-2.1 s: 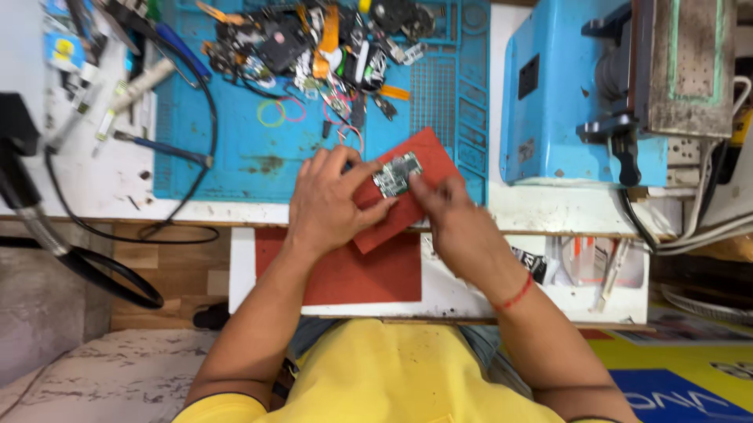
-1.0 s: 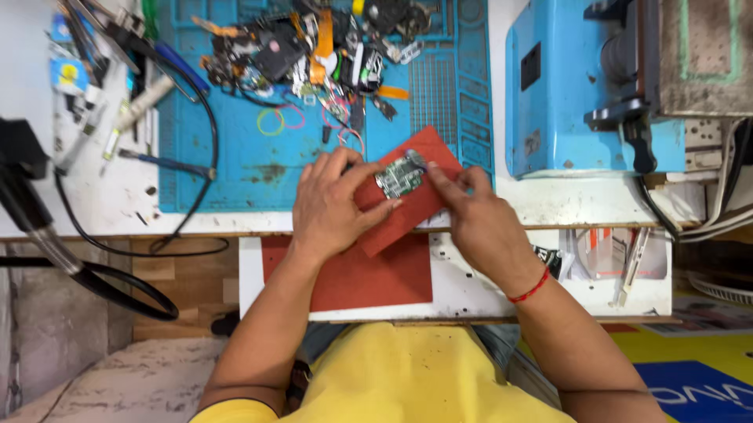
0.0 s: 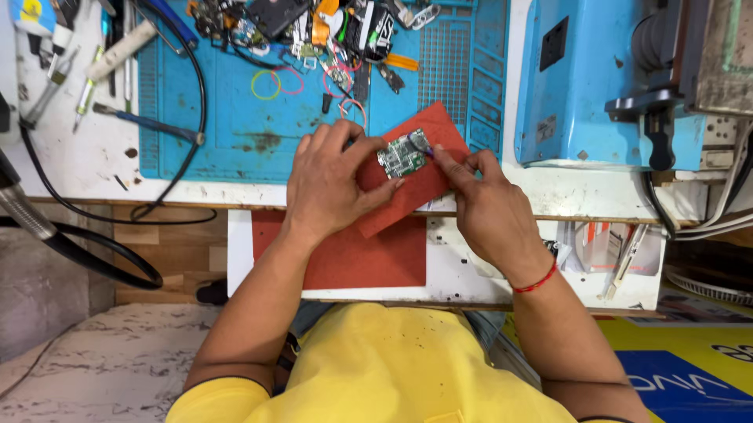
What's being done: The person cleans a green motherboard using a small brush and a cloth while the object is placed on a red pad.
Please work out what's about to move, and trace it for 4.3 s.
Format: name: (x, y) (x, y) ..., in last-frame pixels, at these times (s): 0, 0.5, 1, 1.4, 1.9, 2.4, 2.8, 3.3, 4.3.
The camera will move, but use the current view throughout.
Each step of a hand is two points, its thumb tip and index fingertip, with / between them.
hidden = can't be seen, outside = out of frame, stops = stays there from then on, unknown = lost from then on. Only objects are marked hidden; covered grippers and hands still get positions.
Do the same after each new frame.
small cleaning brush: (432, 152) (426, 159) (415, 168) (423, 161) (417, 163) (410, 173) (406, 175) (413, 168) (406, 180)
right hand: (457, 195)/(434, 159) (455, 199)/(425, 163) (459, 197)/(426, 162) (446, 198)/(421, 162) (446, 196)/(420, 159) (440, 211)/(414, 175) (447, 208)/(415, 169) (445, 203)/(416, 168) (453, 205)/(420, 167)

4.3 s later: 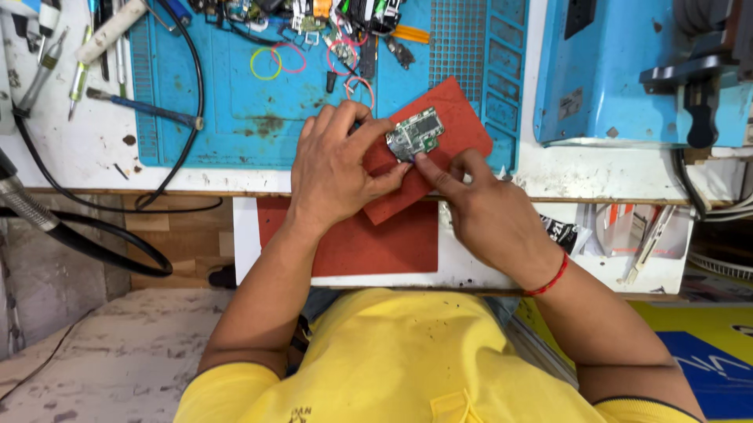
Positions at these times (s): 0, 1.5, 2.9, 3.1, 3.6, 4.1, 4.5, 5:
small cleaning brush: (415, 157) (418, 162) (424, 132) (433, 122) (420, 161) (415, 161) (429, 125) (425, 127)
left hand: (400, 169)/(390, 123) (393, 167)/(379, 121) (396, 168)/(376, 125) (396, 167)/(374, 121) (397, 172)/(378, 117) (397, 171)/(375, 126) stops
right hand: (465, 182)/(430, 143) (466, 187)/(423, 142) (465, 170)/(430, 127) (469, 178)/(433, 133) (438, 195)/(412, 146) (451, 181)/(416, 145) (460, 168)/(426, 129) (459, 176)/(427, 130)

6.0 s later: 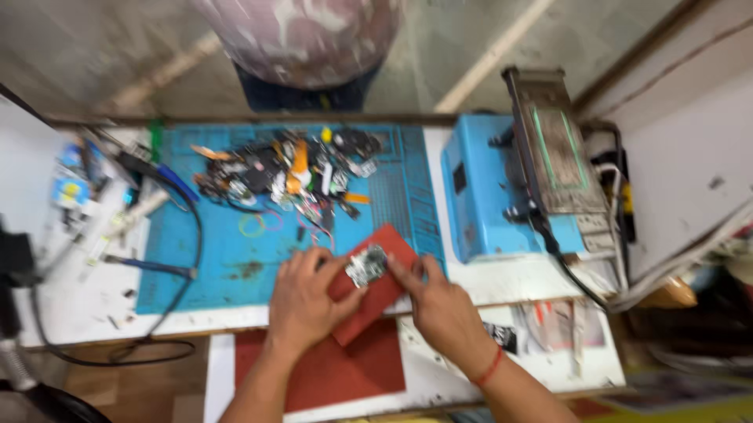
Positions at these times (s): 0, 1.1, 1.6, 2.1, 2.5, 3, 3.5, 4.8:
small cleaning brush: (387, 260) (371, 273) (374, 266) (374, 268) (381, 251) (374, 268) (379, 270) (382, 275)
green motherboard: (367, 266) (371, 253) (369, 252) (371, 252) (368, 248) (370, 253) (371, 251) (373, 263)
left hand: (369, 281)/(356, 242) (363, 276)/(348, 244) (364, 277)/(346, 252) (363, 277)/(347, 252) (364, 277)/(347, 253) (365, 277)/(347, 249) (365, 277)/(347, 248) (370, 288)/(350, 261)
right hand: (415, 285)/(381, 250) (413, 283)/(373, 252) (418, 283)/(386, 257) (414, 294)/(382, 259) (411, 279)/(377, 253) (410, 276)/(378, 250) (426, 283)/(393, 258) (419, 288)/(386, 262)

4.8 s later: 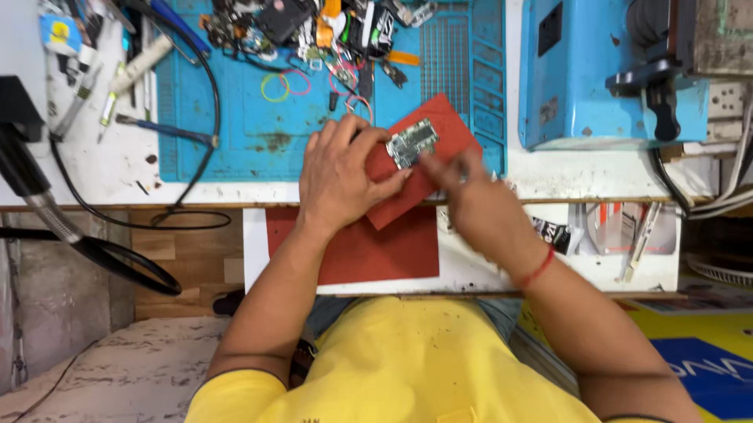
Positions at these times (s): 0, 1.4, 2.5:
small cleaning brush: (420, 159) (436, 119) (436, 132)

